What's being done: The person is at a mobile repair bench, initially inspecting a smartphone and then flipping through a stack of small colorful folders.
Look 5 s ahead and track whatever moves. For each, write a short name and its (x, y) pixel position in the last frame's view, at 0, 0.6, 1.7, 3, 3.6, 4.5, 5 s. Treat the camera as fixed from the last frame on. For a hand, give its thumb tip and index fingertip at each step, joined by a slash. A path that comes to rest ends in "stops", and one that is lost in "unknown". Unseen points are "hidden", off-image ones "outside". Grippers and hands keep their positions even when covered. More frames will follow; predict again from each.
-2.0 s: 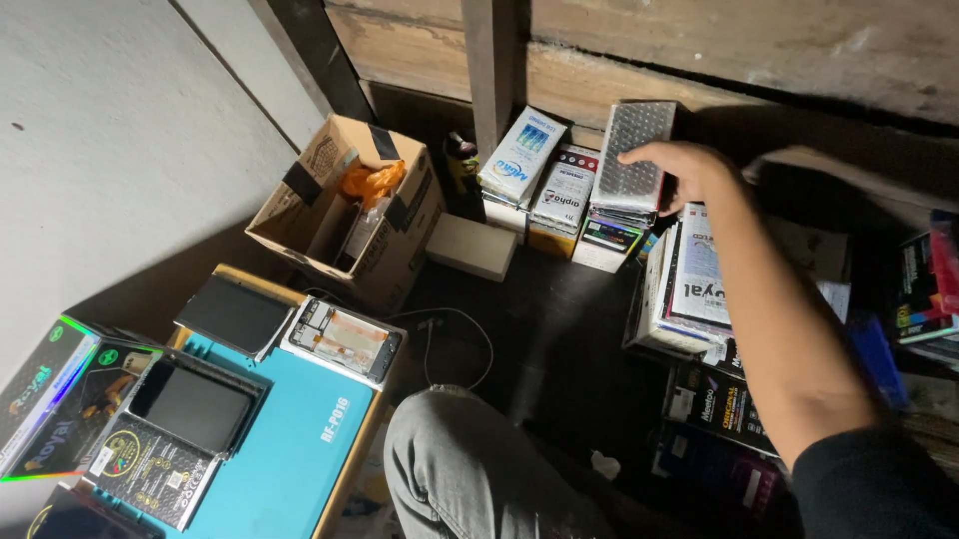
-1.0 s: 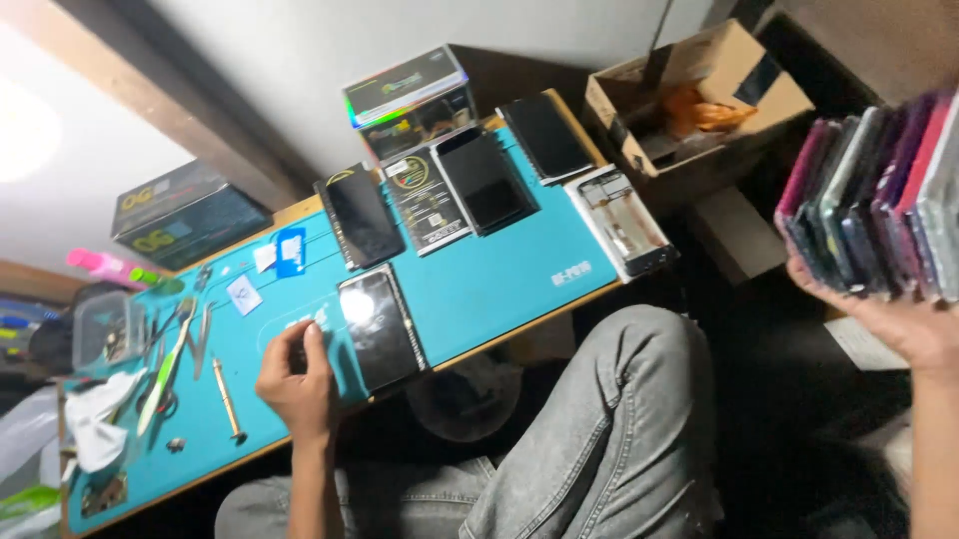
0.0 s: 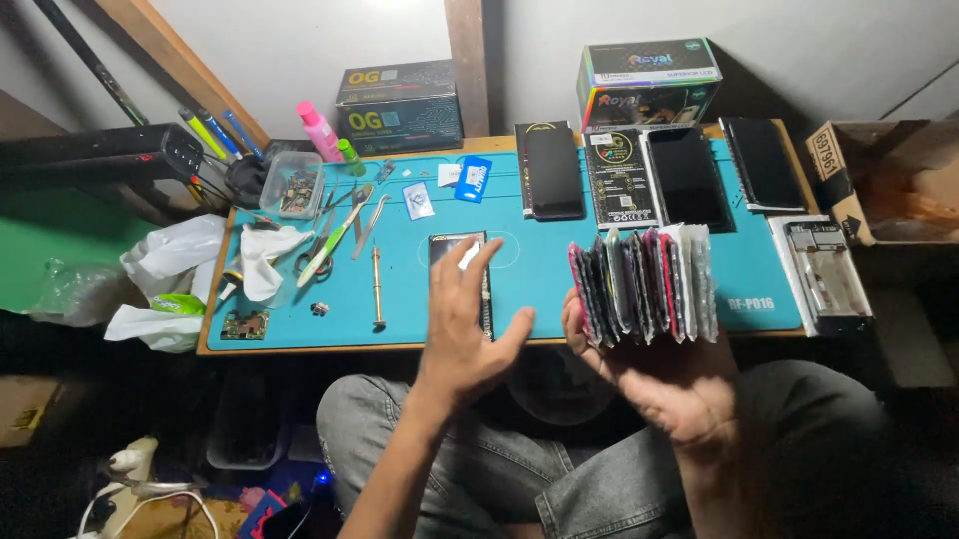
stack of colorful bubble-wrap sleeves: (643, 284) (620, 265) (646, 295) (606, 270) (619, 267) (615, 264) (607, 268)
left hand: (528, 316)/(499, 242) (663, 293)/(660, 227) (681, 350)/(661, 207) (615, 270)/(557, 193) (630, 273)/(561, 192) (620, 271)/(567, 209) (576, 266)/(569, 223)
right hand: (687, 280)/(621, 251) (659, 282)/(606, 267) (704, 258)/(667, 214) (593, 355)/(625, 228) (610, 334)/(636, 237) (610, 347)/(623, 246) (607, 331)/(595, 268)

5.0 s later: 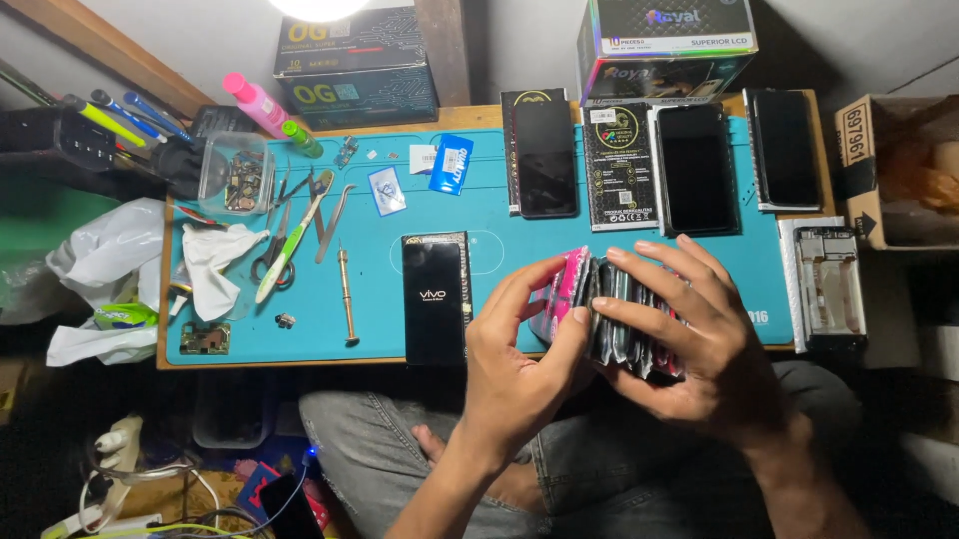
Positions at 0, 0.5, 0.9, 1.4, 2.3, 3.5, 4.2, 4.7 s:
stack of colorful bubble-wrap sleeves: (614, 313) (605, 312) (594, 312) (598, 313) (601, 312) (615, 315) (601, 311) (629, 318)
left hand: (579, 322)/(571, 262) (570, 322)/(552, 260) (574, 325)/(556, 264) (592, 335)/(550, 254) (611, 340)/(550, 250) (597, 334)/(540, 242) (597, 333)/(544, 240) (641, 341)/(570, 241)
right hand: (608, 371)/(599, 307) (607, 367)/(604, 304) (598, 363)/(587, 304) (598, 360)/(610, 300) (595, 366)/(615, 277) (605, 368)/(649, 305) (600, 368)/(621, 322) (618, 360)/(647, 312)

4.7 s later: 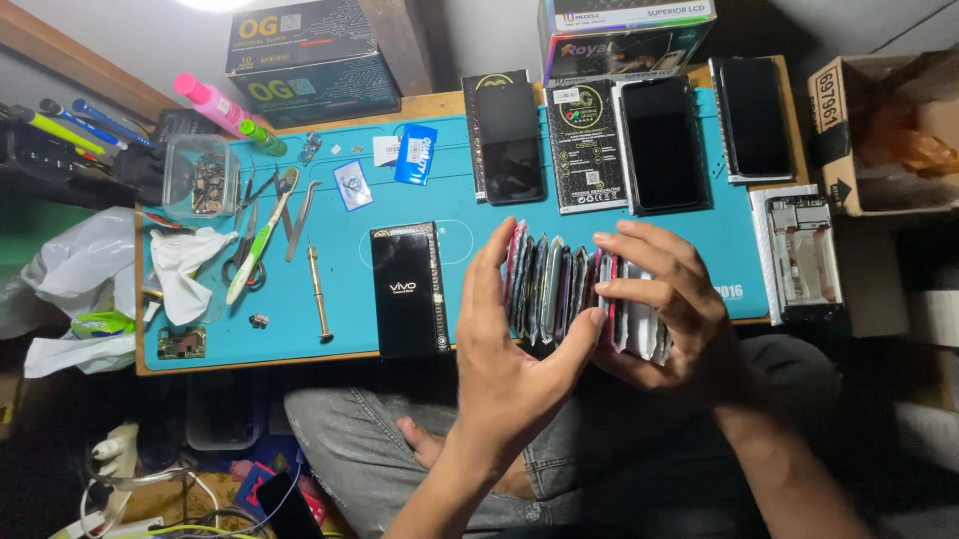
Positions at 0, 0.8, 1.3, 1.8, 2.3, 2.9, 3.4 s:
stack of colorful bubble-wrap sleeves: (581, 296) (594, 295) (607, 299) (625, 290) (551, 291) (594, 278) (583, 292)
left hand: (588, 318)/(512, 224) (601, 322)/(516, 222) (646, 335)/(541, 221) (679, 354)/(553, 230) (589, 325)/(487, 231) (535, 345)/(517, 241) (548, 347)/(511, 240)
right hand: (581, 339)/(601, 290) (596, 334)/(628, 278) (611, 352)/(664, 236) (603, 356)/(682, 222) (537, 360)/(595, 238) (631, 335)/(670, 205) (602, 333)/(603, 256)

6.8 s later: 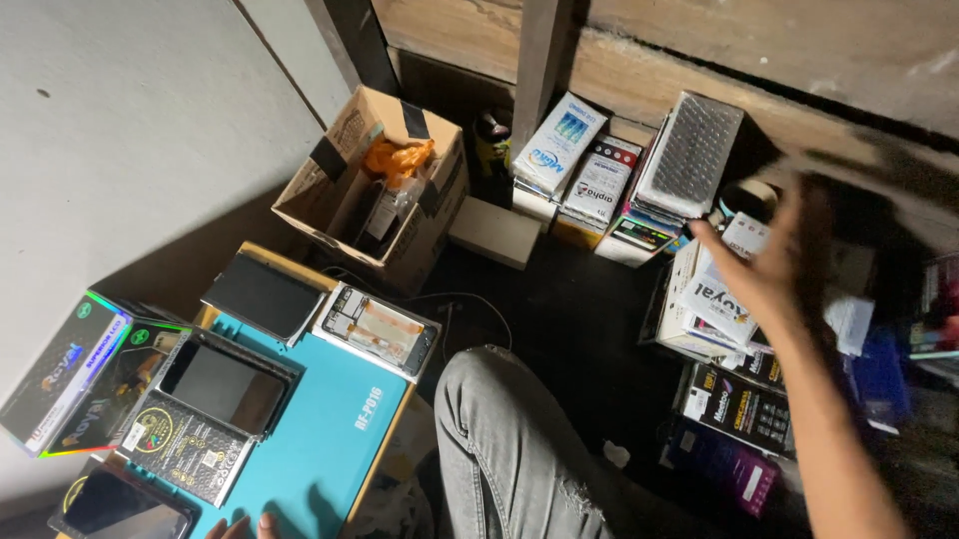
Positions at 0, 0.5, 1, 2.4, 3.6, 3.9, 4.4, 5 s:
stack of white Royal LCD packets: (728, 281) (736, 266) (749, 254) (587, 310) outside outside outside outside
right hand: (695, 228)/(789, 178) (821, 267)/(797, 263) (744, 330)/(777, 281) (633, 328)/(611, 302) (226, 525)/(215, 488) outside outside/(203, 511) outside

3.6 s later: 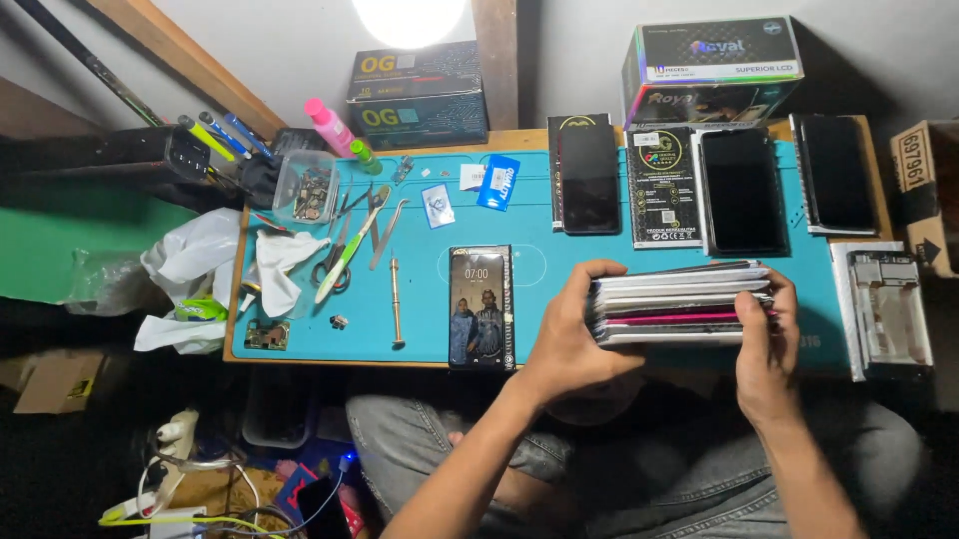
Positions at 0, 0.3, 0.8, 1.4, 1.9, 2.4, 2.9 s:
stack of white Royal LCD packets: (682, 304) (690, 290) (704, 320) (631, 315) (625, 312) (623, 311) (639, 318)
left hand: (641, 357)/(623, 270) (704, 345)/(671, 227) (713, 394)/(689, 281) (626, 334)/(571, 308) (455, 392)/(474, 346) (443, 331)/(453, 288) (591, 351)/(546, 307)
right hand: (747, 304)/(750, 267) (631, 359)/(718, 266) (629, 339)/(729, 270) (656, 370)/(624, 266) (638, 365)/(615, 261) (642, 363)/(615, 259) (643, 349)/(682, 245)

